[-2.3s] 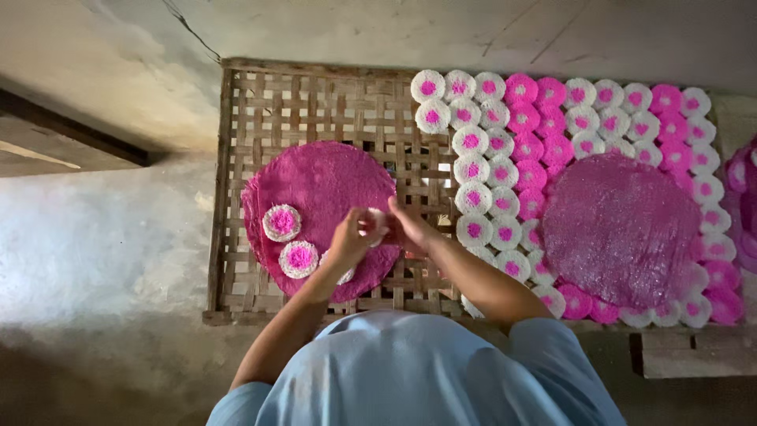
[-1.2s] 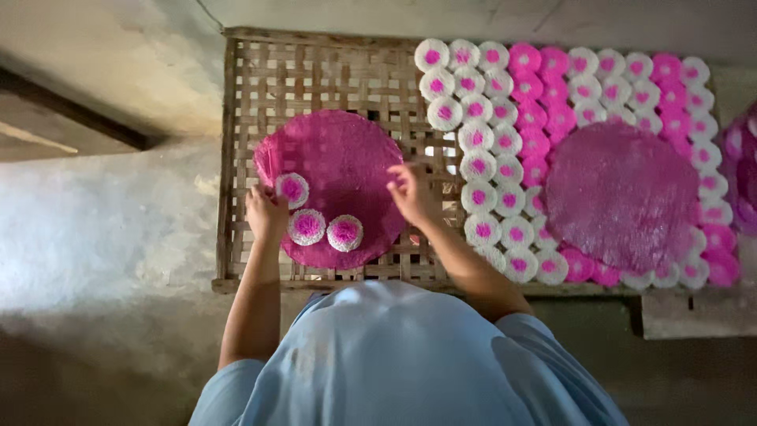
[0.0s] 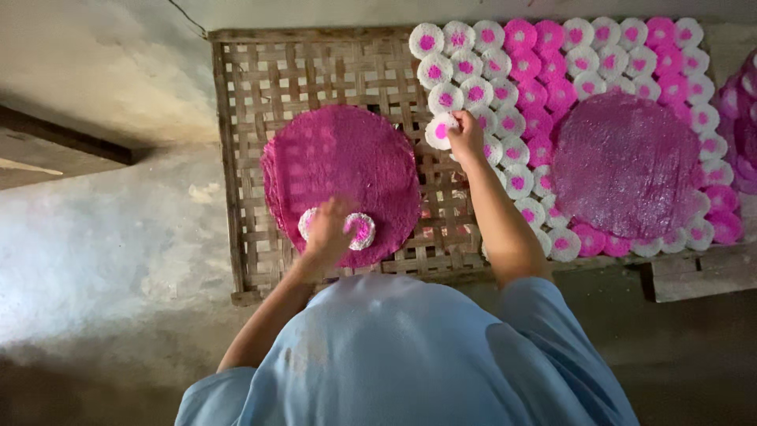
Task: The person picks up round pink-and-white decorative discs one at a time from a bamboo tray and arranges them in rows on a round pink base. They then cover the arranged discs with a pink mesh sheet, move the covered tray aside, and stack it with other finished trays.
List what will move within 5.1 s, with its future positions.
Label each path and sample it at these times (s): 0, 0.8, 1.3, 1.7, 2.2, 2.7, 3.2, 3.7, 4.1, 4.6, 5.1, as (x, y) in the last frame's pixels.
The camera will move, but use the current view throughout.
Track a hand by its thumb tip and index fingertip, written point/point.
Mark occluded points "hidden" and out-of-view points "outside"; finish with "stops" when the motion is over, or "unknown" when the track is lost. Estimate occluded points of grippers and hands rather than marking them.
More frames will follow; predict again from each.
round pink mesh sheet: (342, 185) (342, 185) (342, 185) (342, 185) (342, 185) (342, 185) (342, 185) (342, 185) (342, 185) (399, 193) (621, 190)
white disc with pink center: (442, 130) (460, 151) stops
white disc with pink center: (312, 224) (312, 224) (312, 224) (327, 239) (422, 237) (469, 212) stops
white disc with pink center: (358, 231) (409, 243) (450, 168) (470, 184) stops
left hand: (355, 224)/(351, 202) (408, 249)/(401, 229) (320, 228)/(305, 204) (326, 235)/(317, 222) (378, 257)/(372, 238) (359, 256)/(357, 240) (338, 253)/(333, 238) (335, 251)/(325, 237) (315, 247)/(309, 235) (328, 240)/(329, 230) (384, 250)/(377, 245)
right hand: (446, 119)/(450, 104) (424, 228)/(406, 237) (445, 163)/(452, 147) (442, 178)/(455, 161) (416, 238)/(416, 235) (467, 195)/(481, 174) (450, 100)/(460, 81) (444, 107)/(446, 98) (416, 128)/(419, 117) (450, 162)/(459, 151) (689, 189)/(691, 199)

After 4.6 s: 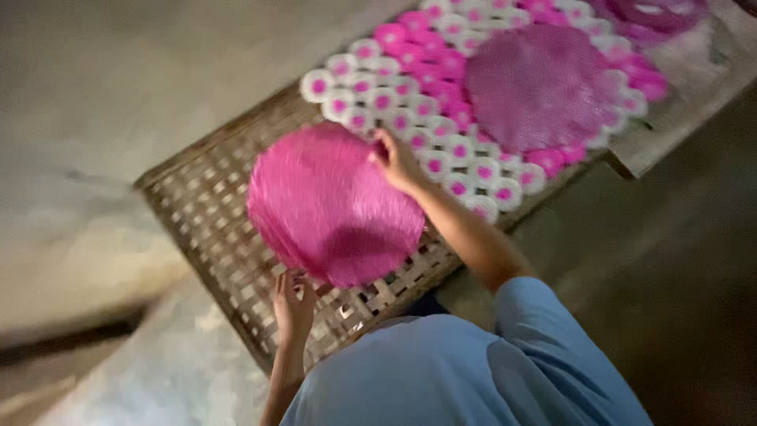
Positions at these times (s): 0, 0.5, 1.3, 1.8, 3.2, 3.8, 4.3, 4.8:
round pink mesh sheet: (336, 204) (534, 90) (481, 86) (532, 74) (707, 19) stops
round purple-pink mesh sheet: (539, 88) hidden hidden (488, 98) (708, 23) stops
creased magenta mesh sheet: hidden outside outside outside outside outside (561, 7) outside
white disc with pink center: hidden hidden outside outside outside outside (558, 5) outside
white disc with pink center: hidden hidden outside outside outside outside (526, 11) outside
white disc with pink center: hidden hidden outside outside outside (564, 2) (537, 41) (546, 30)
white disc with pink center: hidden hidden outside outside outside outside (577, 39) (588, 27)
white disc with pink center: hidden hidden outside outside outside outside (592, 24) (601, 13)
left hand: (306, 280)/(303, 271) (361, 260)/(354, 260) (428, 218)/(423, 209) (427, 216)/(424, 205) (545, 50)/(530, 47) (503, 28)/(492, 37) (489, 48)/(463, 51) (496, 29)/(473, 27)
right hand: (368, 154)/(370, 141) (571, 60)/(579, 67) (517, 84)/(538, 67) (539, 43)/(545, 42) outside outside (568, 5)/outside outside

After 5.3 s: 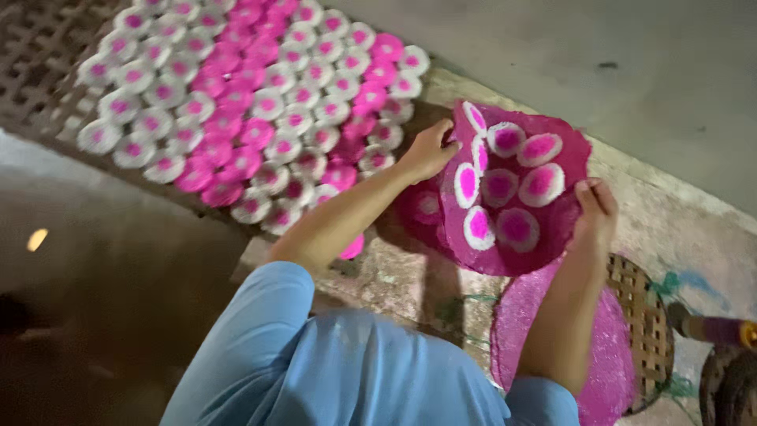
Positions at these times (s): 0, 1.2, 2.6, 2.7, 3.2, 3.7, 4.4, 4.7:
creased magenta mesh sheet: (516, 192) (94, 108) (60, 65) stops
white disc with pink center: (539, 149) (72, 40) (101, 124) (135, 166) (165, 191) (140, 172) stops
white disc with pink center: (542, 185) (113, 71) (115, 114) (115, 114) (115, 114) (125, 218) (98, 187) (98, 187)
white disc with pink center: (499, 187) (62, 91) (26, 56) (26, 56) (26, 56) (26, 56) (26, 56) (70, 64)
white disc with pink center: (474, 117) (15, 44) (87, 16) stops
white disc with pink center: (506, 138) (71, 55) (115, 46) stops
white disc with pink center: (479, 154) (50, 81) (62, 44) stops
white disc with pink center: (466, 185) (40, 114) (17, 57) stops
white disc with pink center: (479, 227) (83, 147) (13, 91) stops
white disc with pink center: (517, 228) (120, 127) (51, 115) stops
left hand: (461, 144)/(453, 128) (13, 79)/(16, 70) (143, 152)/(158, 133) (138, 158)/(158, 135) (145, 133)/(157, 117) (91, 187)/(105, 172) (41, 117)/(26, 84) (40, 94)/(44, 77)
right hand: (580, 182)/(584, 184) (173, 58)/(167, 58) (181, 161)/(189, 158) (187, 179)/(203, 178) (216, 216)/(233, 204) (169, 236)/(189, 229) (126, 146)/(134, 135) (120, 98)/(121, 86)

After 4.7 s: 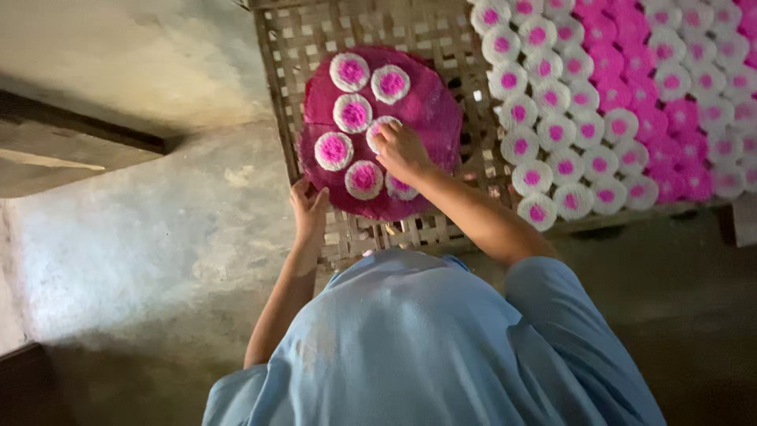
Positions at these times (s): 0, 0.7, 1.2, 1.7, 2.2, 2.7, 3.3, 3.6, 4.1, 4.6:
white disc with pink center: (384, 135) (403, 110) (438, 36) outside outside stops
white disc with pink center: (349, 71) (349, 71) (349, 71) (349, 71) (340, 80) (439, 34) (451, 22) stops
white disc with pink center: (390, 84) (390, 84) (390, 84) (390, 84) (390, 84) (390, 84) (414, 93) (449, 69) (463, 56) (463, 56)
white disc with pink center: (352, 114) (352, 114) (352, 114) (352, 114) (352, 114) (352, 114) (352, 114) (352, 114) (344, 121) (446, 104)
left hand: (326, 183)/(308, 168) (313, 180)/(295, 162) (318, 169)/(304, 151) (329, 158)/(317, 144) (341, 78)/(329, 75) (376, 110)/(359, 84) (414, 103)/(406, 91) (357, 124)/(335, 108) (338, 123)/(331, 118) (369, 145)/(356, 126)
right hand: (375, 145)/(373, 133) (407, 107)/(408, 95) (438, 36)/(440, 23) outside (380, 90)/(377, 91) (436, 41)/(438, 17) (426, 84)/(424, 87) (442, 71)/(448, 56) (437, 78)/(446, 53) (443, 103)/(448, 83)

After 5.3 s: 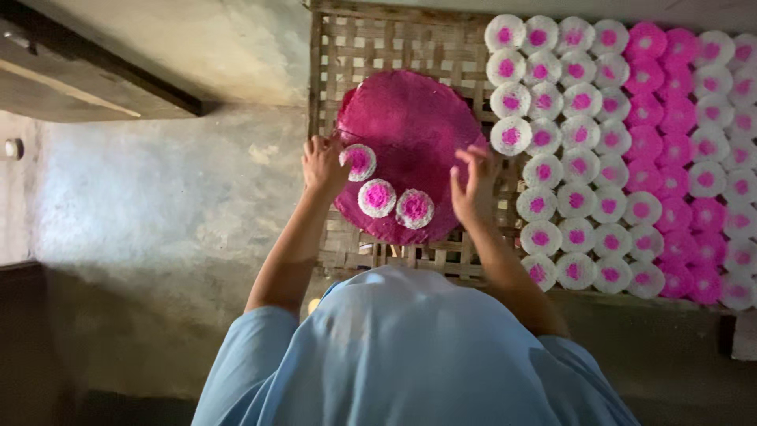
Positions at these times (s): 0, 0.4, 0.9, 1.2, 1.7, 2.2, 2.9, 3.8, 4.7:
white disc with pink center: (357, 162) (365, 161) (399, 180) (400, 180) (471, 185) (518, 177) (530, 188) stops
white disc with pink center: (377, 198) (377, 198) (377, 198) (377, 198) (377, 198) (377, 198) (475, 245) (525, 219) (525, 219)
white disc with pink center: (414, 208) (414, 208) (414, 208) (414, 208) (414, 208) (414, 208) (426, 225) (451, 253) (520, 245)
left hand: (350, 160)/(340, 146) (367, 157)/(353, 149) (396, 221)/(391, 201) (356, 195)/(336, 173) (370, 202)/(355, 176) (377, 198)/(361, 171) (412, 230)/(409, 215) (442, 264)/(437, 226) (386, 233)/(388, 213)
right hand: (453, 166)/(459, 156) (400, 179)/(389, 179) (455, 178)/(451, 173) (408, 178)/(417, 173) (474, 178)/(476, 171) (517, 169)/(529, 147) (468, 229)/(458, 227) (453, 243)/(443, 232) (486, 177)/(497, 164)

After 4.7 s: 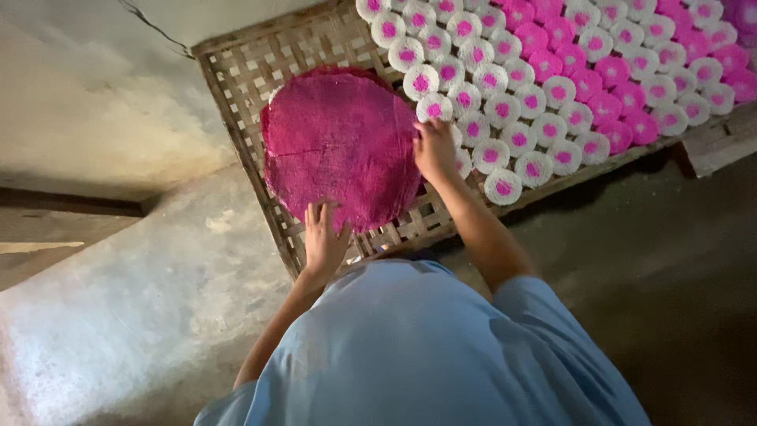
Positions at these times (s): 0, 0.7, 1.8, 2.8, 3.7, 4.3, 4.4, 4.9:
creased magenta mesh sheet: (342, 149) (507, 57) (581, 88) stops
white disc with pink center: hidden (368, 142) (424, 179) (457, 192) hidden hidden hidden (465, 205)
white disc with pink center: hidden (356, 112) (356, 112) (356, 112) (356, 112) (354, 104) (353, 104) (354, 17)
left hand: (348, 222)/(340, 203) (342, 193)/(330, 178) (411, 189)/(400, 171) (392, 202)/(386, 188) (328, 212)/(317, 201) (305, 205)/(282, 197) (305, 205)/(283, 202) (278, 198)/(262, 194)
right hand: (411, 134)/(414, 118) (598, 33)/(591, 39) (445, 180)/(441, 176) (454, 192)/(456, 180) (416, 165)/(416, 153) (350, 118)/(352, 108) (353, 118)/(352, 106) (355, 15)/(350, 4)

